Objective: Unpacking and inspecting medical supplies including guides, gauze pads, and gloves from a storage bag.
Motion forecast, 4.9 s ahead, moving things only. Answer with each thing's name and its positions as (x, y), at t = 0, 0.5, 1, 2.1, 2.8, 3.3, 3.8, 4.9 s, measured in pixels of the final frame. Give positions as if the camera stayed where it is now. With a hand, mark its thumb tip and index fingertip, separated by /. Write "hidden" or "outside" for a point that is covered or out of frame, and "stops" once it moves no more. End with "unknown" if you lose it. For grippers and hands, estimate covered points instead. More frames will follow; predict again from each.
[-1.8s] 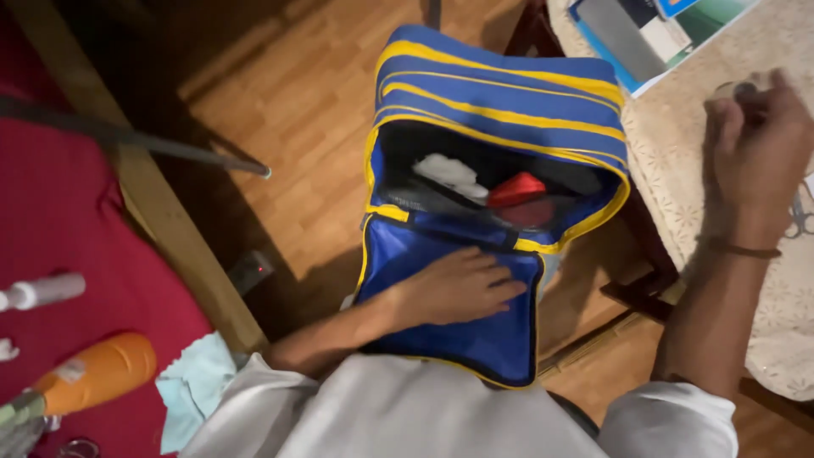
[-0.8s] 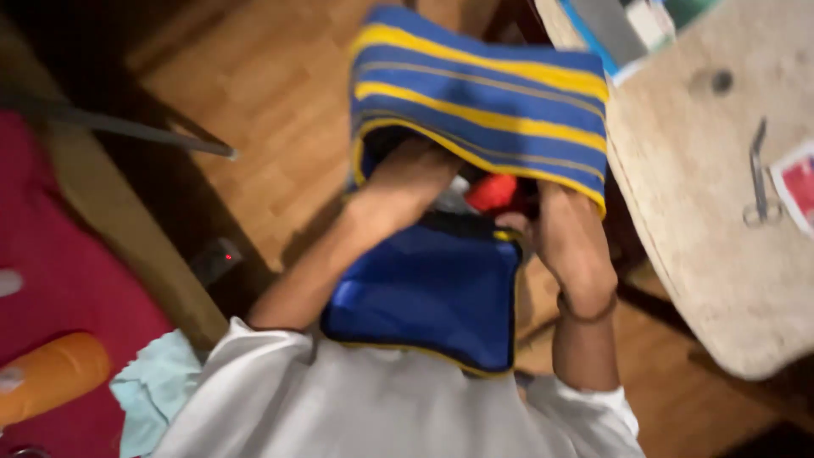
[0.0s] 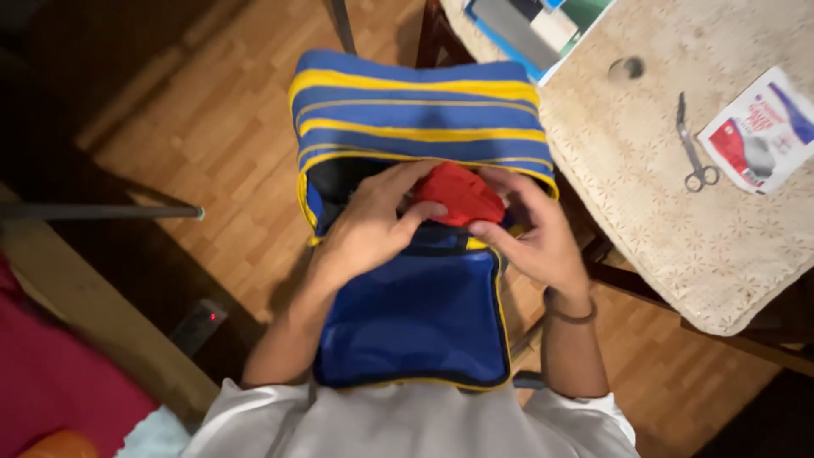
small red zip pouch: (458, 196) (476, 122) (483, 110) (413, 88) (448, 90) (434, 91) (500, 84) (542, 86)
left hand: (440, 207)/(439, 161) (452, 136)/(443, 89) (478, 136)/(474, 60) (434, 130)/(396, 39) (443, 112)/(444, 41) (397, 70)/(425, 32) (480, 116)/(493, 46) (480, 86)/(505, 82)
right hand: (472, 231)/(483, 178) (486, 170)/(518, 114) (524, 124)/(530, 113) (440, 103)/(445, 88) (507, 34)/(509, 33) (502, 86)/(495, 109) (494, 113)/(556, 52) (540, 111)/(568, 113)

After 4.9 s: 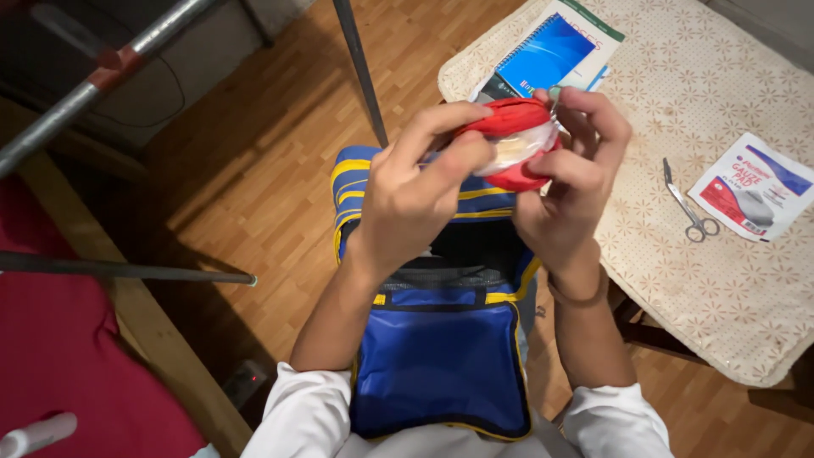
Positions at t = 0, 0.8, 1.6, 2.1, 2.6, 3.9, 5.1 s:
small red zip pouch: (511, 140) (495, 153) (586, 161) (597, 198) (593, 218) stops
packet of cream gloves: (511, 150) (485, 150) (452, 90) (487, 108) (490, 137) (569, 91) (608, 94)
blue and white wipe sachet: hidden hidden (494, 75) (506, 79) (496, 100) (472, 130) (490, 107)
small clear zip bag: hidden hidden (413, 71) (446, 94) (462, 95) (458, 99) (480, 65)
left hand: (472, 144)/(486, 139) (458, 159)/(470, 141) (429, 94)/(436, 78) (471, 113)/(464, 81) (446, 120)/(468, 94) (493, 161)/(460, 50) (488, 141)/(456, 51)
right hand: (525, 162)/(541, 160) (512, 160)/(516, 170) (603, 175)/(628, 141) (589, 179)/(599, 152) (495, 148)/(525, 125) (510, 90)/(509, 87) (544, 80)/(570, 60)

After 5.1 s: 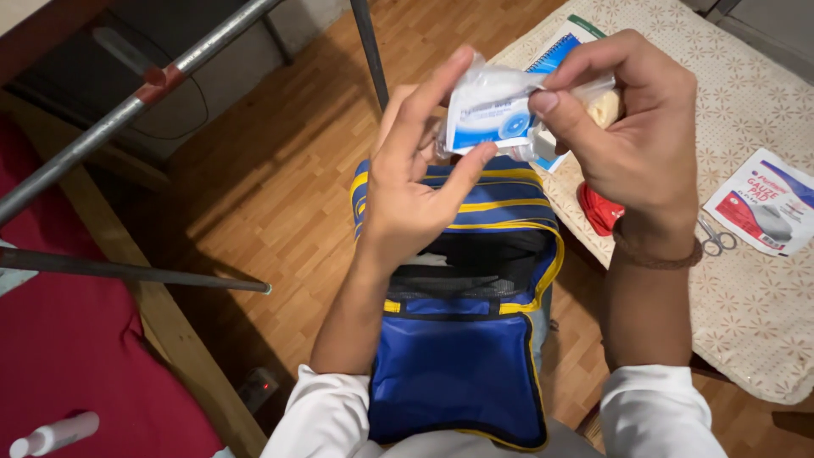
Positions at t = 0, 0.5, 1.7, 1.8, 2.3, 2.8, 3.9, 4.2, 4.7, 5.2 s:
packet of cream gloves: (600, 107) (607, 138) (549, 184) (554, 182) (566, 181) (565, 203) (571, 199) (574, 199) (564, 203) (575, 193)
blue and white wipe sachet: (492, 120) (521, 132) (481, 202) (483, 202) (492, 220) (493, 243) (495, 235) (511, 223) (488, 235) (506, 232)
small clear zip bag: (483, 81) (476, 91) (479, 96) (487, 102) (502, 112) (481, 101) (484, 108) (488, 165) (480, 168) (504, 103)
translucent plastic CPR face shield: hidden (474, 99) (474, 106) (480, 111) (497, 121) (492, 117) (507, 124) (506, 148) (504, 149) (529, 99)
left hand: (491, 151)/(461, 69) (442, 129)/(422, 72) (448, 140)/(422, 99) (444, 137)/(424, 114) (488, 163)/(457, 82) (464, 126)/(451, 115) (442, 138)/(465, 111) (476, 173)/(470, 178) (477, 171)/(472, 189) (448, 127)/(449, 104)
right hand: (541, 95)/(565, 77) (535, 134)/(578, 123) (521, 181)/(513, 121) (509, 185)/(523, 110) (515, 204)/(574, 69) (521, 221)/(548, 131) (526, 222)/(557, 116) (525, 212)/(552, 166) (524, 216)/(552, 169) (528, 211)/(554, 119)

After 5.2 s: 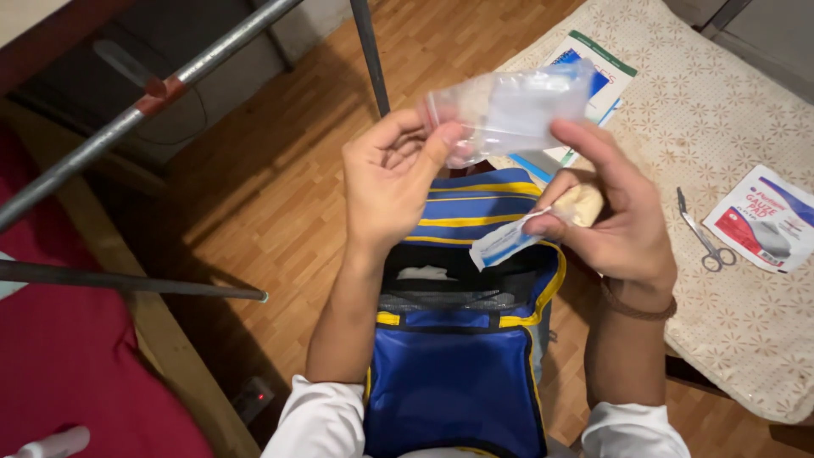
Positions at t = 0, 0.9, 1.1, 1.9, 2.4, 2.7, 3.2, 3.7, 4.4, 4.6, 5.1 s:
packet of cream gloves: (579, 205) (631, 197) (613, 178) hidden hidden hidden hidden hidden hidden hidden hidden
blue and white wipe sachet: (507, 242) (597, 180) (597, 180) (597, 180) (597, 180) (597, 180) (597, 180) (597, 180) hidden hidden hidden
small clear zip bag: (509, 112) (456, 185) (466, 188) (563, 142) (584, 146) (608, 137) (638, 137) (647, 201) stops
translucent plastic CPR face shield: (534, 108) (441, 202) (445, 207) (536, 151) (537, 142) (533, 135) (477, 86) (526, 121) (507, 138) (501, 134) (506, 156)
left hand: (451, 134)/(452, 111) (421, 154)/(405, 168) (433, 142)/(414, 164) (457, 157)/(484, 127) (496, 161)/(508, 125) (504, 154)/(508, 134) (449, 106)/(432, 103) (478, 129)/(478, 121) (539, 189)/(525, 91) (516, 147)/(496, 86) (493, 110)/(488, 109)
right hand: (530, 221)/(558, 130) (637, 187)/(640, 180) (640, 166)/(642, 158) (541, 166)/(547, 127) (551, 155)/(547, 133) (571, 145)/(564, 132) (627, 166)/(655, 120) (627, 163)/(651, 131) (525, 154)/(534, 116) (523, 157)/(537, 114) (515, 162)/(529, 96)

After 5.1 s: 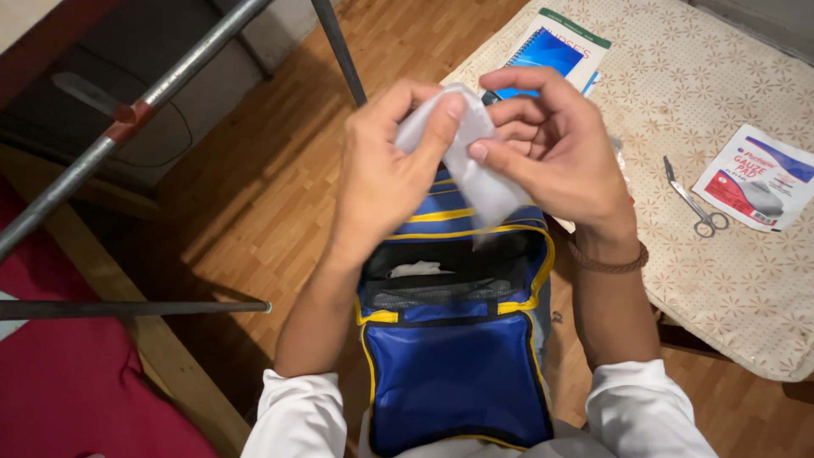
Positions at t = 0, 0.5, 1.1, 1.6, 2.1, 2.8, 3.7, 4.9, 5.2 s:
translucent plastic CPR face shield: (468, 146) (463, 123) (486, 114) (486, 112) (501, 111) (481, 113) (466, 122) (444, 111) (448, 86)
left hand: (447, 101)/(444, 99) (426, 115)/(426, 86) (418, 150)/(434, 54) (389, 162)/(421, 44) (400, 156)/(455, 94) (440, 120)/(425, 73) (409, 90)/(401, 65) (369, 101)/(358, 15) (352, 87)/outside
right hand: (478, 151)/(485, 82) (518, 106)/(527, 69) (547, 76)/(566, 40) (553, 64)/(565, 31) (560, 60)/(572, 28) (531, 56)/(534, 39) (541, 30)/(534, 62) (539, 69)/(559, 11) (523, 86)/outside

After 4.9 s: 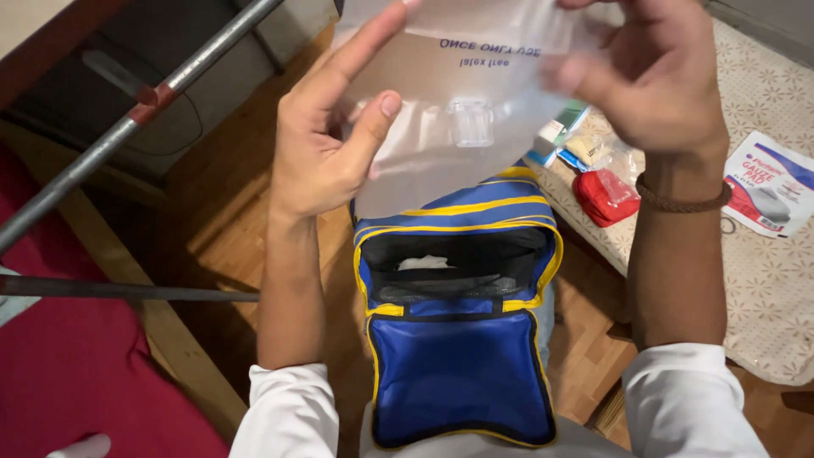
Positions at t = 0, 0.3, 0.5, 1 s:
translucent plastic CPR face shield: (464, 108) (469, 84) (468, 87) (461, 87)
left hand: (393, 95)/(389, 12) (378, 81)/outside (363, 97)/outside (339, 107)/(379, 73)
right hand: (558, 71)/(580, 17) (541, 90)/outside (549, 84)/outside (600, 66)/(556, 64)

